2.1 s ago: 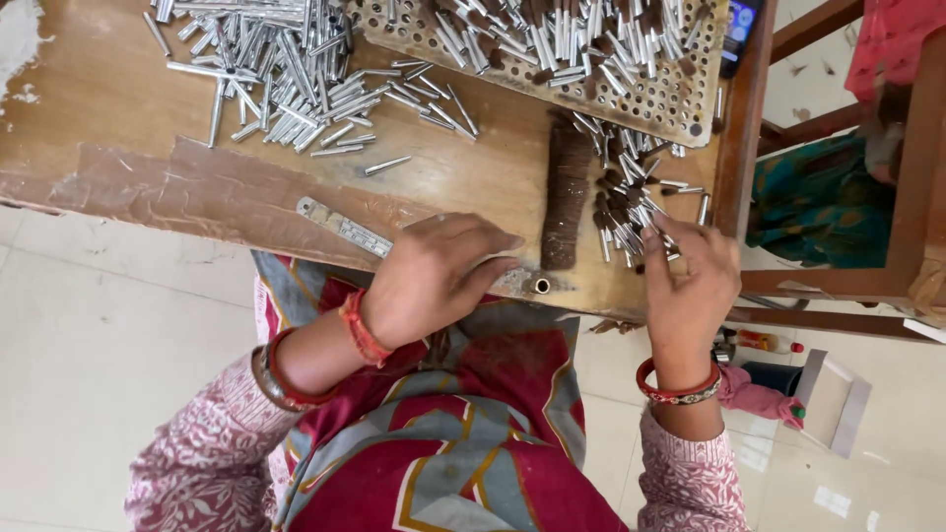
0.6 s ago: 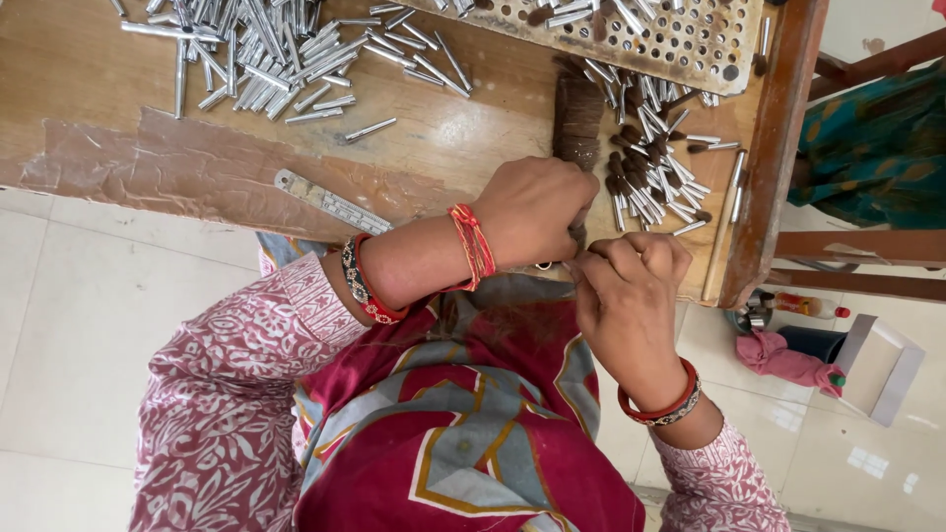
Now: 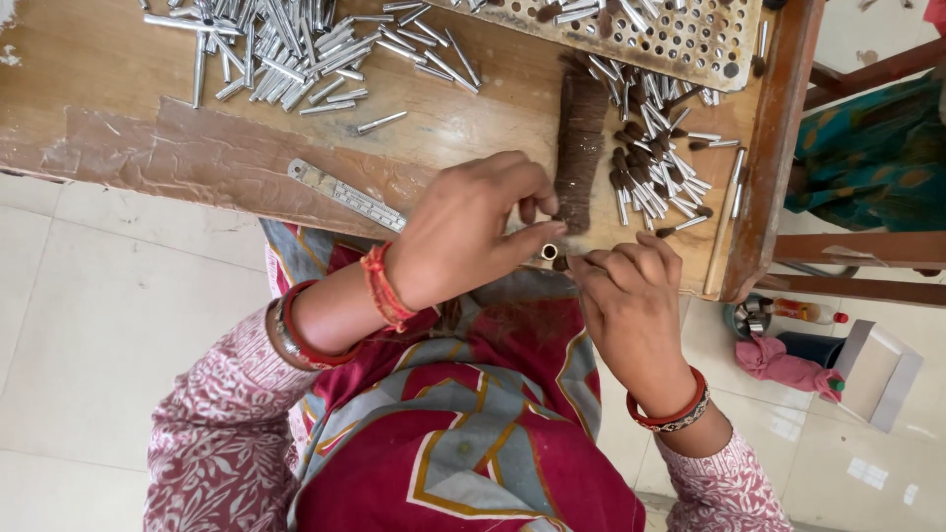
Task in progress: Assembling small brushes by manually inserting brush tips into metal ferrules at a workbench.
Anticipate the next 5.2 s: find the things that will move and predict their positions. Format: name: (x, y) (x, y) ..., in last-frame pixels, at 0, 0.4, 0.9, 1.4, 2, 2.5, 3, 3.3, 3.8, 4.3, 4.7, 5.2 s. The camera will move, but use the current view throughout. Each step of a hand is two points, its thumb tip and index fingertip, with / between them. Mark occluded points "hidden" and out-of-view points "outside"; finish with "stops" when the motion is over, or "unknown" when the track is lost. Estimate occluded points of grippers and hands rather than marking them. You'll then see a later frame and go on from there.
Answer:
tuft of brown bristles: (560, 263) (543, 291) (563, 322) (560, 320) (556, 270) (556, 268) (545, 272) (558, 260) (552, 255) (556, 258) (555, 234) (550, 239)
small brass shaping cup: (548, 251) (548, 251) (548, 251) (548, 251) (556, 270) (557, 271) (546, 273) (557, 261) (551, 256) (554, 259) (553, 235) (557, 232)
left hand: (555, 234)/(540, 215) (521, 296)/(509, 277) (542, 318)/(538, 313) (542, 328)/(546, 327) (535, 281)/(547, 258) (531, 281)/(547, 259) (527, 283)/(545, 221) (492, 249)/(500, 199) (352, 138)/(353, 124) (359, 142)/(364, 116) (508, 265)/(499, 230) (534, 271)/(510, 245)
right hand: (579, 282)/(572, 261) (568, 295)/(567, 283) (556, 327)/(561, 307) (564, 334)/(564, 320) (575, 277)/(574, 266) (557, 286)/(566, 249) (548, 296)/(577, 248) (553, 272)/(561, 254) (546, 266)/(555, 248) (553, 265)/(562, 244) (544, 250)/(553, 231) (552, 250)/(553, 219)

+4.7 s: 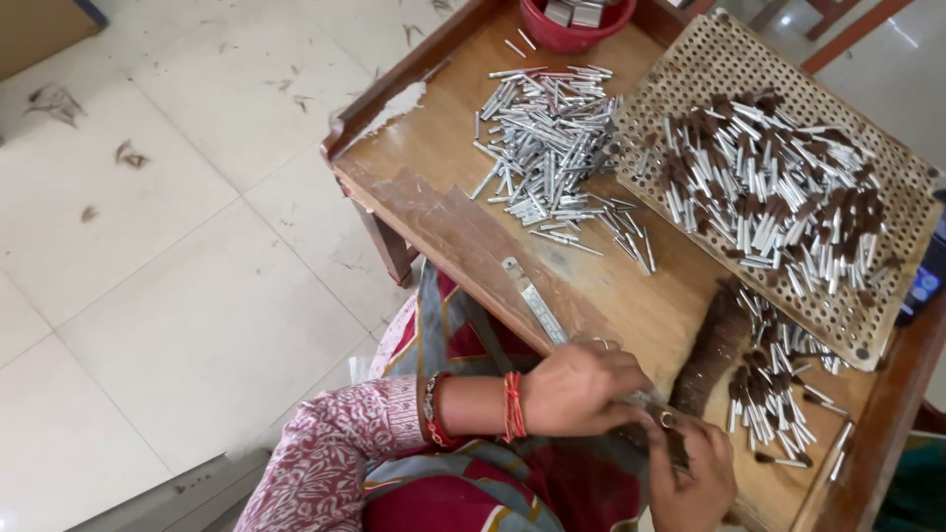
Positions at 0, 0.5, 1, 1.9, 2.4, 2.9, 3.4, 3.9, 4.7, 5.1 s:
tuft of brown bristles: (667, 420) (662, 421) (656, 413) (659, 449) (648, 472) (634, 461) (629, 461) (626, 451) hidden hidden
silver metal ferrule: (645, 399) hidden hidden (643, 433) (644, 466) (623, 451) hidden hidden hidden hidden
left hand: (637, 420)/(639, 392) (651, 438)/(635, 408) (638, 423)/(638, 405) (642, 449)/(636, 449) (637, 462)/(641, 477) (620, 447)/(623, 454) (617, 460)/(611, 460) (608, 453)/(610, 461) (496, 230)/(504, 206) (539, 226)/(534, 224)
right hand: (651, 429)/(666, 416) (651, 434)/(664, 408) (658, 428)/(670, 405) (682, 463)/(687, 450) (658, 482)/(661, 469) (647, 481)/(647, 469) (626, 479)/(635, 446) (639, 515)/(642, 492) (657, 469)/(660, 453) (666, 474)/(663, 457)

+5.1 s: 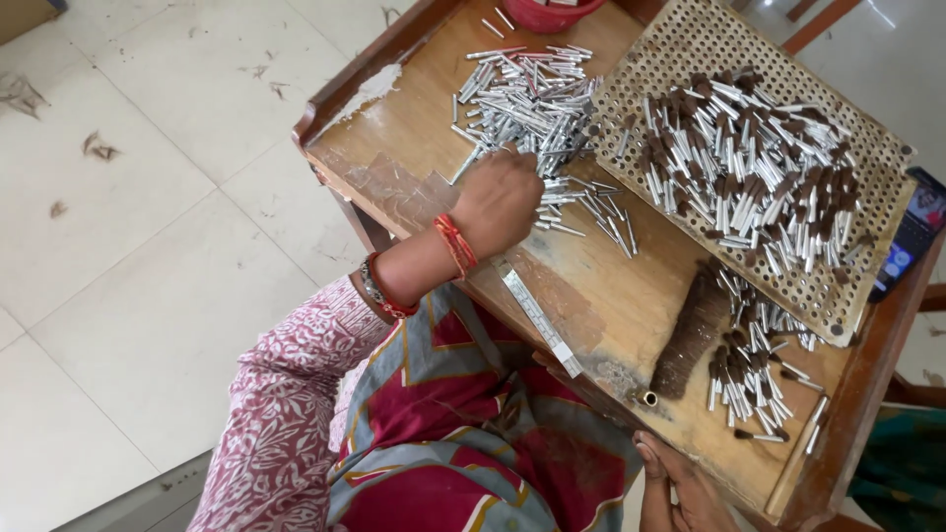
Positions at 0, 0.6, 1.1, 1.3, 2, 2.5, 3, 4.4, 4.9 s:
tuft of brown bristles: hidden hidden (633, 454) (636, 461) (628, 459) (623, 449) (627, 453) (628, 477) (635, 468)
silver metal ferrule: hidden hidden (622, 441) (626, 449) (622, 453) (615, 445) (619, 449) (620, 468) (623, 457)
left hand: (527, 205)/(522, 202) (581, 268)/(584, 246) (615, 423)/(619, 416) (619, 428)/(618, 425) (615, 431)/(613, 429) (603, 426)/(604, 418) (606, 431)/(610, 424) (604, 452)/(603, 446) (604, 442)/(604, 434)
right hand: (649, 451)/(646, 434) (650, 444)/(648, 427) (648, 463)/(652, 455) (644, 469)/(649, 461) (637, 464)/(645, 455) (629, 465)/(621, 433) (627, 479)/(624, 443) (629, 487)/(642, 466) (589, 489)/(641, 460)

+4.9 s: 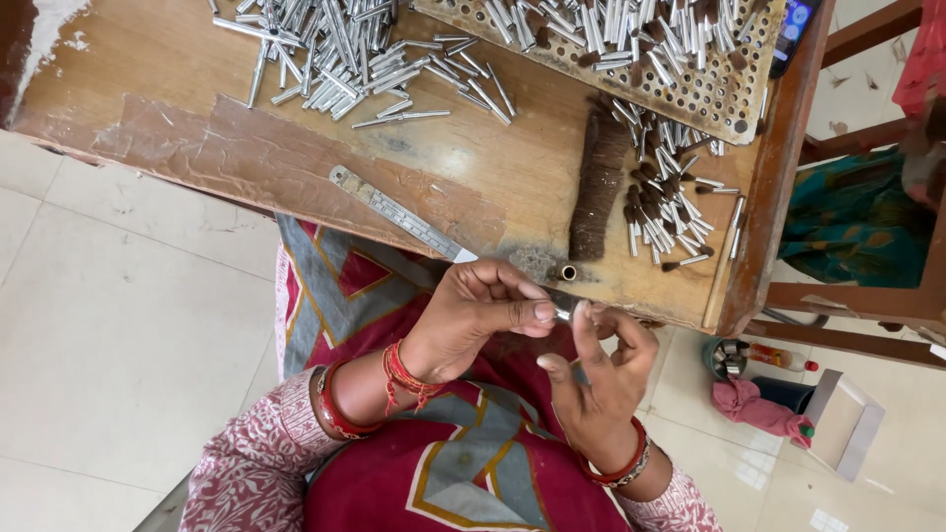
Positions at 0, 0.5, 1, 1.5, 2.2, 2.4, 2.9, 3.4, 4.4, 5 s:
tuft of brown bristles: (575, 319) (578, 319) (582, 325) (551, 274) (551, 275) (555, 277) (536, 253) (580, 303) (570, 321) (559, 326)
silver metal ferrule: (560, 313) (558, 312) (549, 305) (530, 248) (531, 248) (541, 257) (528, 237) (569, 306) (562, 326) (552, 330)
thin wooden stick with metal tip: (723, 260) (723, 260) (723, 260) (723, 260) (602, 326) (599, 329) (604, 315) (724, 243) stops
left hand: (536, 307)/(536, 297) (534, 306)/(535, 298) (538, 310)/(543, 293) (522, 252)/(525, 242) (522, 250)/(519, 236) (531, 262)/(529, 248) (526, 253)/(527, 234) (560, 316)/(559, 299) (553, 336)/(554, 324) (545, 339)/(546, 328)
right hand: (537, 356)/(578, 309) (555, 361)/(589, 308) (592, 320)/(615, 300) (714, 272)/(743, 264) (590, 328)/(586, 300) (585, 325)/(584, 295) (604, 329)/(594, 292) (593, 315)/(598, 295) (570, 334)/(575, 318) (593, 320)/(597, 308)

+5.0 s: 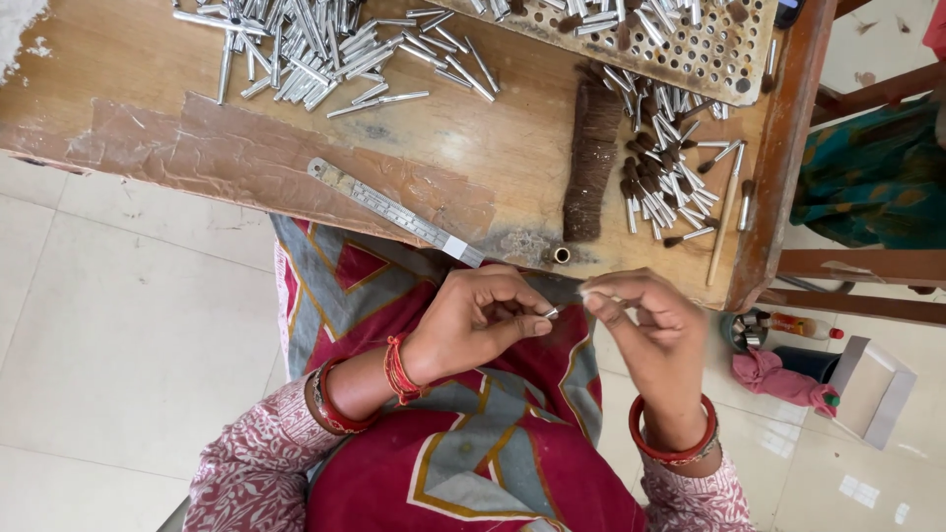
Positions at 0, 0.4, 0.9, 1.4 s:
right hand: (592, 303)/(595, 290) (564, 327)/(567, 317) (612, 306)/(618, 293) (563, 326)/(565, 314)

